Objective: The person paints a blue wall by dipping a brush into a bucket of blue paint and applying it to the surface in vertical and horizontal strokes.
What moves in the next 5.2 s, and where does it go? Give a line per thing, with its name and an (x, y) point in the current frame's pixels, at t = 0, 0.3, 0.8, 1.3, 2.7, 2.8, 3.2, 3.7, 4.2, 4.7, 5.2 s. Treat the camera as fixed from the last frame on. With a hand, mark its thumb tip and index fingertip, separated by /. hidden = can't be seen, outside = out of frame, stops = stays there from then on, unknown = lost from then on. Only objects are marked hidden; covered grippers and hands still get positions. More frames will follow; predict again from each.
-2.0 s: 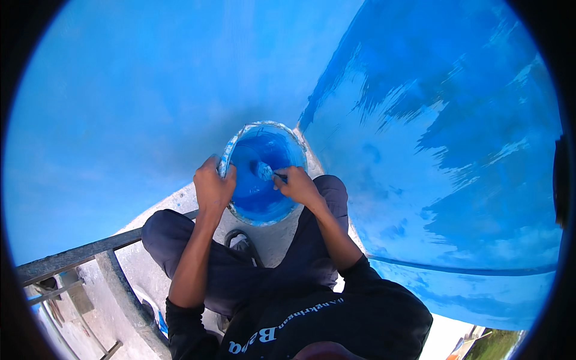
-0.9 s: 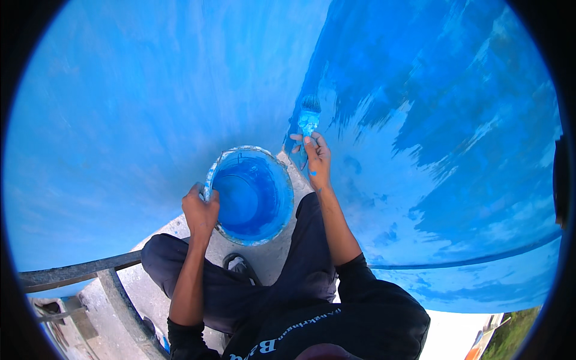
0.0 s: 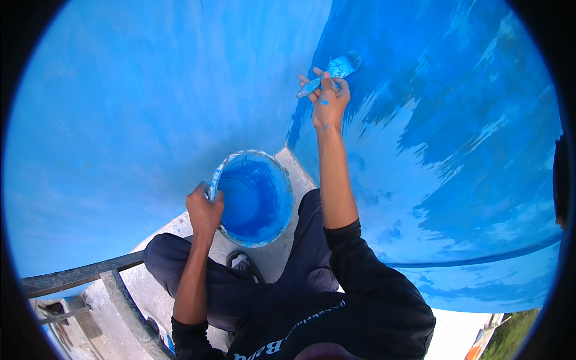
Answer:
blue paintbrush: (333, 72) (306, 146) (315, 74) (308, 76) (318, 145) (326, 118) (309, 156) (324, 136) (337, 113) (317, 120) (312, 138)
right hand: (326, 76)/(328, 79) (304, 142)/(304, 145) (309, 76)/(311, 81) (307, 77)/(306, 80) (318, 144)/(315, 144) (324, 124)/(322, 122) (309, 154)/(307, 154) (317, 141)/(318, 138) (330, 120)/(334, 114) (319, 124)/(317, 121) (312, 138)/(310, 137)

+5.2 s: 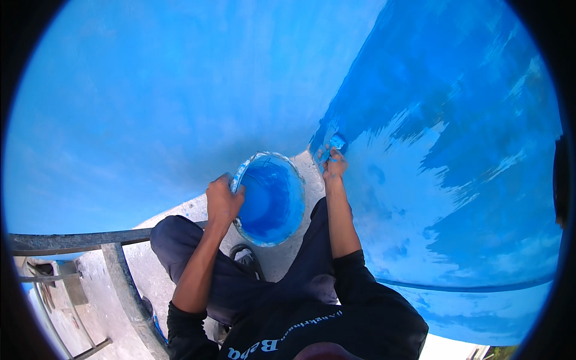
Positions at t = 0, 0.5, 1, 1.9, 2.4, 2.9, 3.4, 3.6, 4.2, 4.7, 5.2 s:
blue paintbrush: (334, 146) (328, 148) (329, 142) (360, 157) (350, 178) (349, 179) (360, 181) (362, 178) (368, 180) (371, 180) (372, 181)
right hand: (334, 146)/(332, 145) (327, 148)/(325, 148) (328, 145)/(326, 144) (361, 163)/(358, 158) (351, 179)/(346, 178) (353, 181)/(348, 180) (364, 186)/(360, 184) (366, 185)/(362, 182) (370, 188)/(365, 184) (371, 190)/(366, 186) (374, 190)/(368, 186)

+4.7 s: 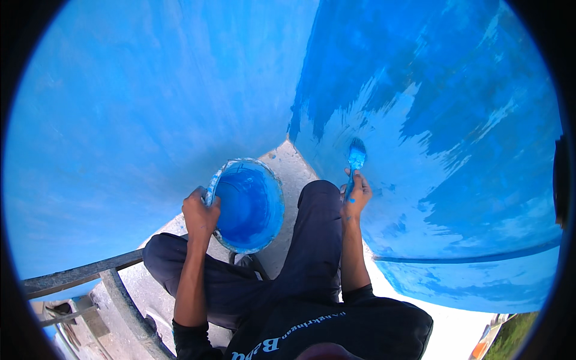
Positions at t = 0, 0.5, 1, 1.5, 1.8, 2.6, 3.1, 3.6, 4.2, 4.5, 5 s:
blue paintbrush: (356, 163) (357, 163) (357, 162) (353, 159) (336, 157) (336, 153) (339, 160) (338, 165) (295, 190) (289, 194) (263, 215)
right hand: (357, 173)/(351, 170) (360, 173)/(354, 170) (359, 173)/(353, 169) (356, 169)/(350, 166) (342, 166)/(336, 163) (340, 160)/(335, 158) (343, 167)/(338, 165) (342, 171)/(337, 169) (306, 194)/(300, 191) (298, 199)/(295, 195) (271, 219)/(273, 218)

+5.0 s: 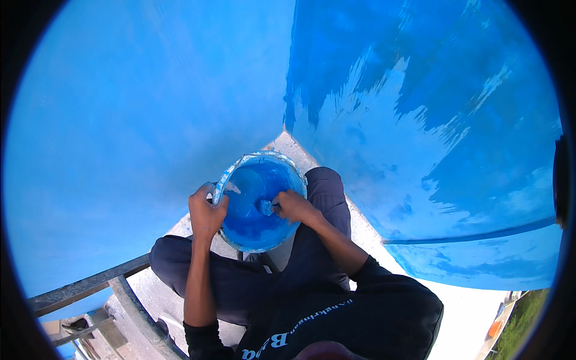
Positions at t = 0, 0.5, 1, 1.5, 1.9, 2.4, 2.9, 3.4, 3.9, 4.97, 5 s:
blue paintbrush: (267, 208) (267, 199) (263, 209) (254, 228) (313, 174) (348, 189) (360, 171) (371, 178) (363, 186) (355, 182) (357, 177)
left hand: (223, 196)/(219, 195) (216, 192)/(212, 193) (215, 193)/(211, 193) (214, 193)/(210, 194) (212, 192)/(208, 195) (212, 192)/(208, 194) (211, 194)/(209, 195) (213, 194)/(209, 194) stops
right hand: (276, 211)/(278, 210) (277, 203)/(275, 202) (274, 214)/(273, 211) (266, 231)/(265, 225) (318, 186)/(314, 186) (345, 193)/(346, 195) (360, 175)/(357, 177) (371, 185)/(367, 188) (366, 189)/(362, 193) (357, 181)/(354, 186) (360, 178)/(357, 183)

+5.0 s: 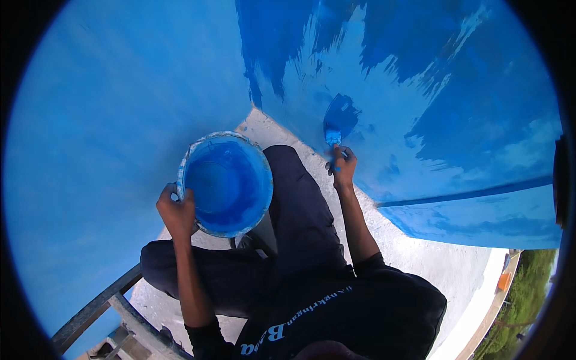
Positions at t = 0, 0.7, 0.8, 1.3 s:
blue paintbrush: (334, 142) (335, 126) (348, 115) (338, 124)
right hand: (337, 143)/(335, 148) (338, 131)/(336, 136) (348, 124)/(344, 128) (341, 131)/(338, 136)

